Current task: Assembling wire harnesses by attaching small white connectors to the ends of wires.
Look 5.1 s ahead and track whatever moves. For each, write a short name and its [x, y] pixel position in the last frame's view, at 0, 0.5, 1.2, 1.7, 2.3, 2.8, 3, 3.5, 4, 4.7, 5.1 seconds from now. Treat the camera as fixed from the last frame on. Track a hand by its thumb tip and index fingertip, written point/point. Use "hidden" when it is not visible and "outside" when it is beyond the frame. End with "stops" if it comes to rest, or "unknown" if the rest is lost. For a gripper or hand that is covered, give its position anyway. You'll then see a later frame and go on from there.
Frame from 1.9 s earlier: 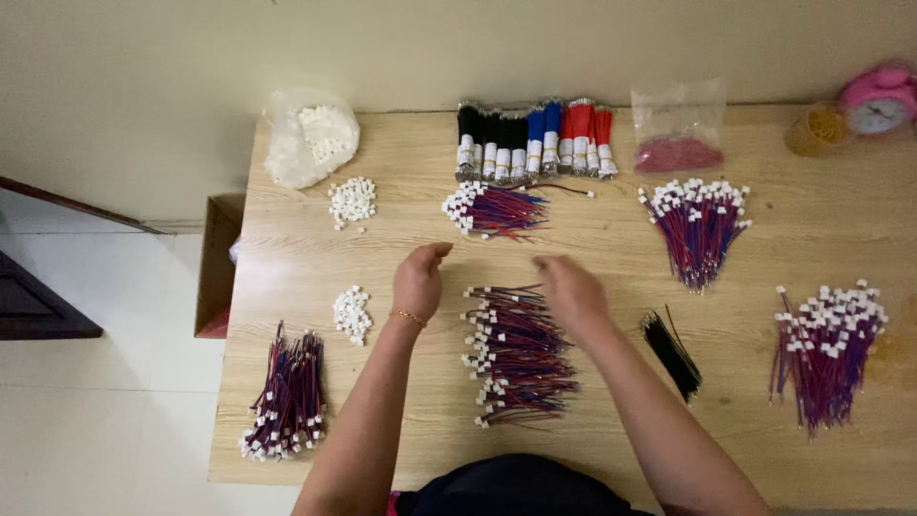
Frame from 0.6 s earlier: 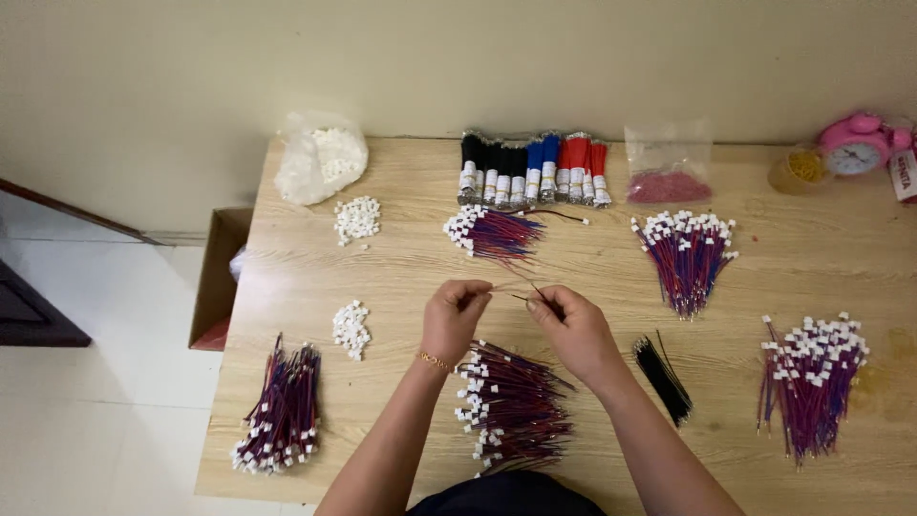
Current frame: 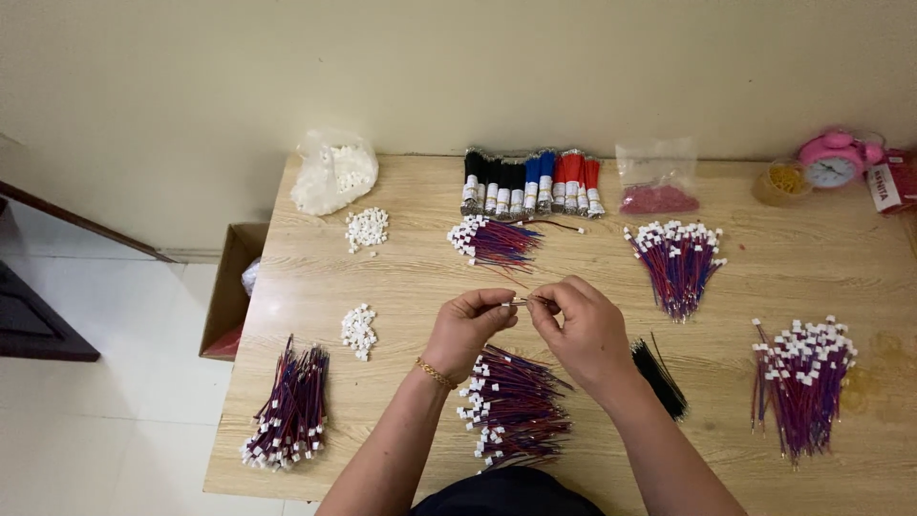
red and blue wire pair with white connector: [514, 304] [514, 307] [513, 318] [517, 340] [517, 340] [517, 340] [517, 340] [517, 340] [517, 340] hidden hidden
single black wire: [539, 301] [541, 304] [520, 318] [518, 331] [518, 331] [518, 331] hidden hidden hidden hidden hidden
red and blue wire pair with white connector: hidden hidden [505, 271] [499, 274] [500, 276] [521, 306] [523, 312] [525, 318] [528, 312] [529, 317] [520, 318]
single black wire: hidden hidden hidden [549, 286] [535, 283] [549, 311] [557, 322] [557, 326] [555, 317] [547, 317] [529, 319]
left hand: [510, 312]/[512, 295] [507, 311]/[513, 298] [507, 323]/[513, 313] [475, 272]/[469, 266] [483, 291]/[479, 281] [516, 307]/[520, 298] [516, 313]/[521, 301] [518, 318]/[522, 308] [519, 309]/[524, 301] [518, 314]/[522, 305] [512, 314]/[516, 306]
right hand: [532, 300]/[535, 302] [532, 310]/[537, 311] [522, 320]/[528, 323] [552, 290]/[553, 295] [538, 290]/[537, 285] [547, 315]/[550, 318] [550, 325]/[554, 327] [548, 325]/[552, 330] [546, 321]/[549, 320] [538, 317]/[544, 317] [528, 316]/[535, 319]

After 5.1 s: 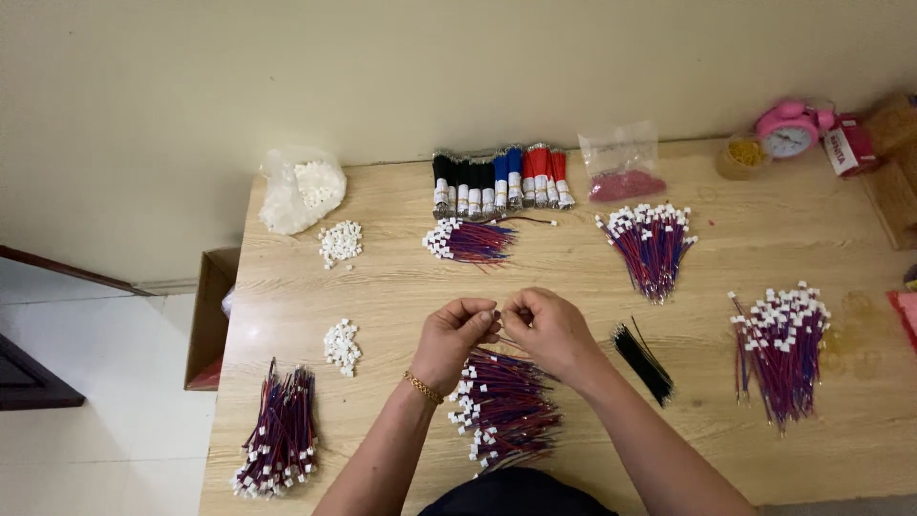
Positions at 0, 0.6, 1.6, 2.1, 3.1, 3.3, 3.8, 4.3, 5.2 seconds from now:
small pile of red and blue wires with white connectors: [468, 241] [468, 241] [506, 286] [516, 286] [496, 280] stops
handful of black wires: hidden hidden [624, 351] [657, 329] [591, 329] [572, 329] [568, 319] [540, 303] [518, 319]
left hand: [490, 315]/[493, 306] [444, 266]/[438, 243] [499, 317]/[488, 269] [504, 336]/[513, 270] [575, 294]/[579, 267] [538, 294]/[548, 282] [481, 315]/[477, 304] [470, 308]/[469, 298] [475, 312]/[480, 305]
right hand: [503, 315]/[510, 317] [483, 362]/[472, 345] [626, 351]/[635, 349] [661, 334]/[664, 334] [592, 337]/[589, 331] [577, 344]/[570, 341] [556, 323]/[555, 324] [521, 307]/[522, 303] [509, 320]/[508, 312]

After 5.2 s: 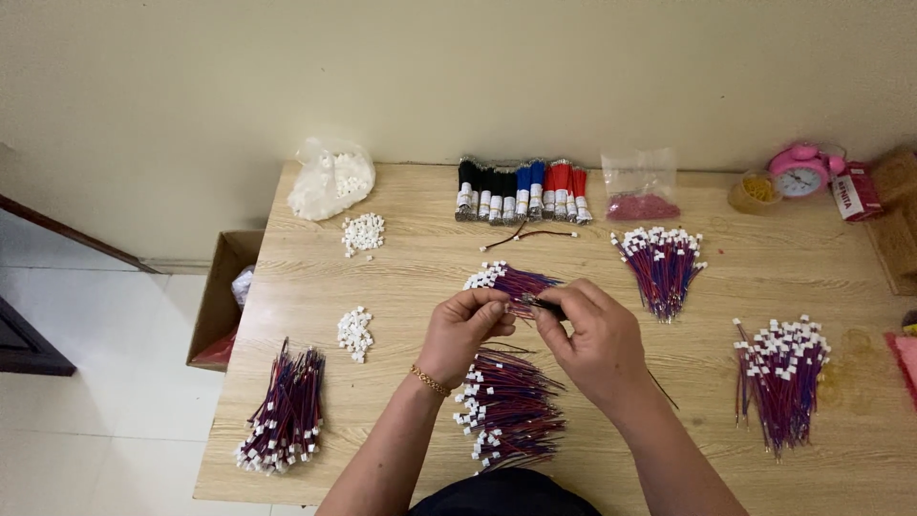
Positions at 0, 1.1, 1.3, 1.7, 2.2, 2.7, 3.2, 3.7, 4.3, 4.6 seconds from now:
handful of black wires: [549, 308] [559, 315] [559, 315] [557, 317] [566, 315] [565, 309] [571, 307] [580, 309] [575, 313] [571, 317]
red and blue wire pair with white connector: [517, 308] [527, 313] [528, 315] [528, 321] [506, 346] [505, 346] [505, 346] [505, 346] [505, 346] hidden
red and blue wire pair with white connector: hidden hidden hidden hidden hidden [512, 298] [514, 297] [516, 304] [529, 304] [544, 325]
left hand: [501, 304]/[506, 298] [516, 308]/[524, 304] [518, 309]/[527, 304] [519, 317]/[527, 311] [487, 349]/[490, 344] [489, 310]/[487, 297] [491, 303]/[486, 293] [487, 305]/[484, 300] [496, 297]/[502, 290] [515, 315]/[520, 304]
right hand: [541, 309]/[540, 301] [546, 321]/[549, 315] [543, 321]/[550, 315] [542, 320]/[546, 319] [557, 316]/[552, 321] [549, 309]/[548, 312] [556, 309]/[554, 313] [562, 309]/[561, 313] [553, 314]/[557, 316] [556, 319]/[561, 312]

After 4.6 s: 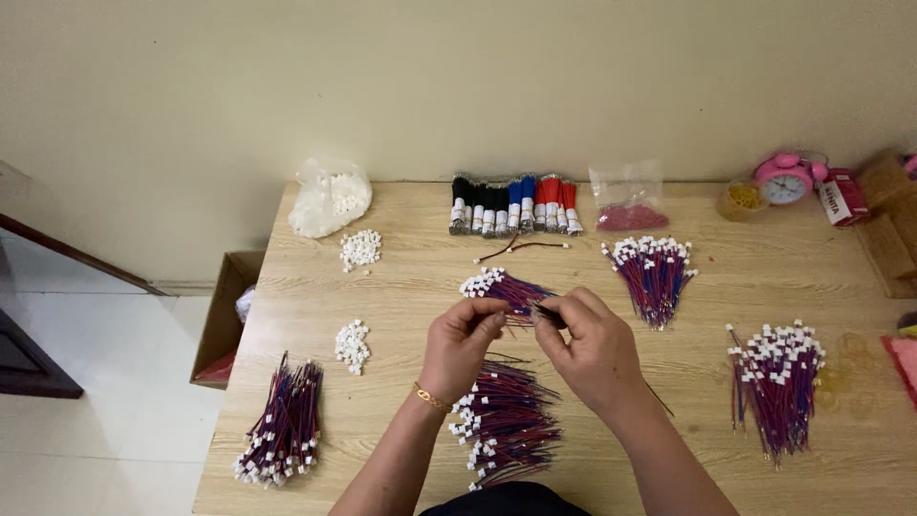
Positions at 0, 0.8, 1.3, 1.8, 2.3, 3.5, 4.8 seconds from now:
handful of black wires: [550, 315] [535, 322] [530, 326] [520, 340] [579, 298] [563, 307] [542, 314]
red and blue wire pair with white connector: [517, 318] [507, 322] [505, 321] [504, 334] [502, 332] [500, 341] hidden
left hand: [499, 317]/[504, 306] [502, 324]/[507, 313] [498, 328]/[502, 318] [499, 347]/[502, 339] [495, 347]/[489, 337] [480, 302]/[481, 295] [498, 312]/[505, 302]
right hand: [536, 318]/[540, 311] [525, 325]/[529, 321] [515, 328]/[518, 326] [503, 342]/[511, 340] [571, 301]/[562, 307] [553, 309]/[551, 327] [523, 314]/[531, 312]

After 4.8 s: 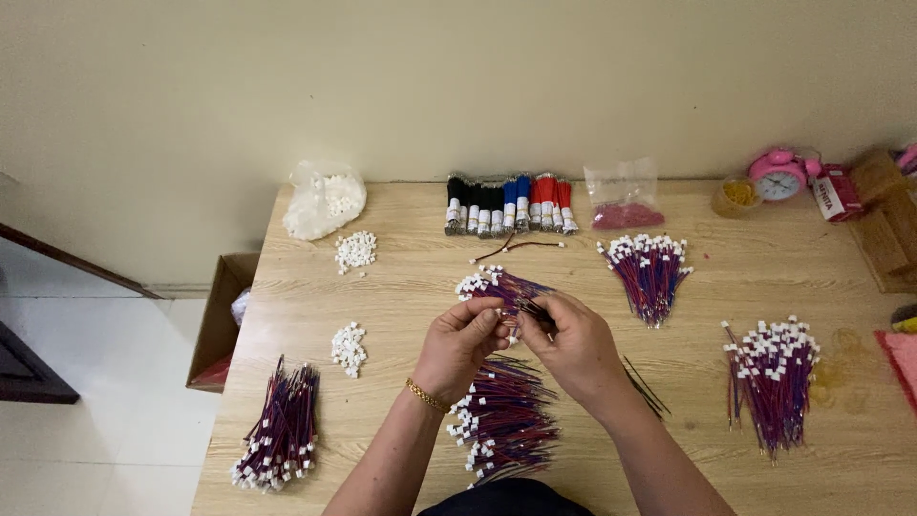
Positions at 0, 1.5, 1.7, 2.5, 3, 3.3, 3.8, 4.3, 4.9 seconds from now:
handful of black wires: [539, 315] [532, 316] [528, 318] [592, 304] [563, 303] [554, 316] [558, 323] [548, 322] [549, 322]
red and blue wire pair with white connector: hidden hidden hidden [524, 327] [506, 295] [524, 312] [524, 321] stops
left hand: [495, 313]/[502, 303] [503, 318]/[509, 314] [501, 321]/[507, 318] [514, 337]/[511, 331] [485, 287]/[491, 279] [518, 312]/[517, 303] [510, 325]/[520, 311] stops
right hand: [520, 315]/[528, 313] [514, 320]/[521, 318] [511, 324]/[519, 322] [589, 310]/[583, 318] [542, 301]/[541, 303] [533, 314]/[532, 312] [533, 327]/[538, 322] stops

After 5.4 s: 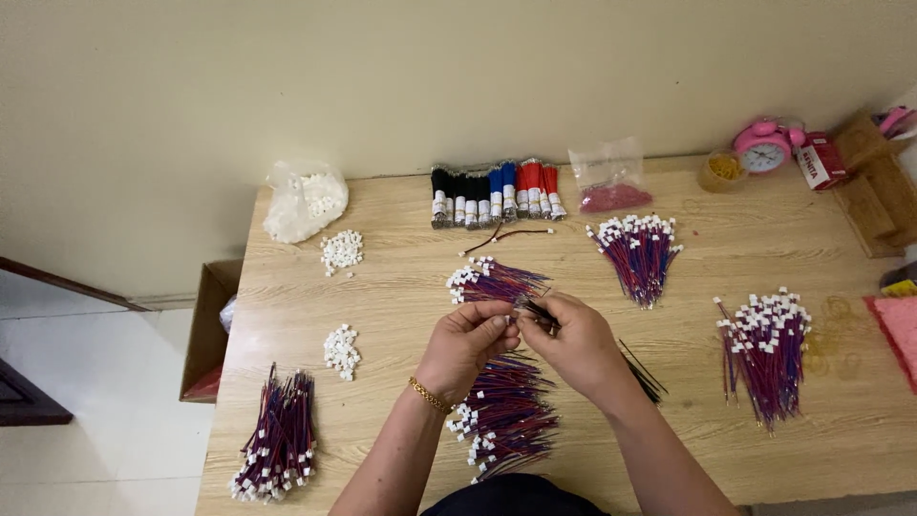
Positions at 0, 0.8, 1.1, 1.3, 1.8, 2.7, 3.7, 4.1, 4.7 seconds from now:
handful of black wires: [540, 314] [534, 320] [577, 301] [554, 315] [518, 336] [551, 314] [545, 315] [540, 319] [534, 314]
red and blue wire pair with white connector: [512, 318] [512, 321] [505, 348] [503, 343] [503, 345] hidden hidden hidden hidden
left hand: [504, 319]/[510, 309] [506, 329]/[511, 321] [486, 358]/[488, 349] [485, 347]/[487, 339] [501, 346]/[502, 336] [504, 334]/[498, 328] [507, 317]/[507, 309] [505, 317]/[505, 309] [491, 316]/[490, 301]
right hand: [518, 324]/[525, 317] [521, 322]/[520, 329] [571, 307]/[561, 316] [534, 322]/[540, 325] [505, 344]/[512, 340] [545, 317]/[541, 315] [525, 320]/[525, 304] stops

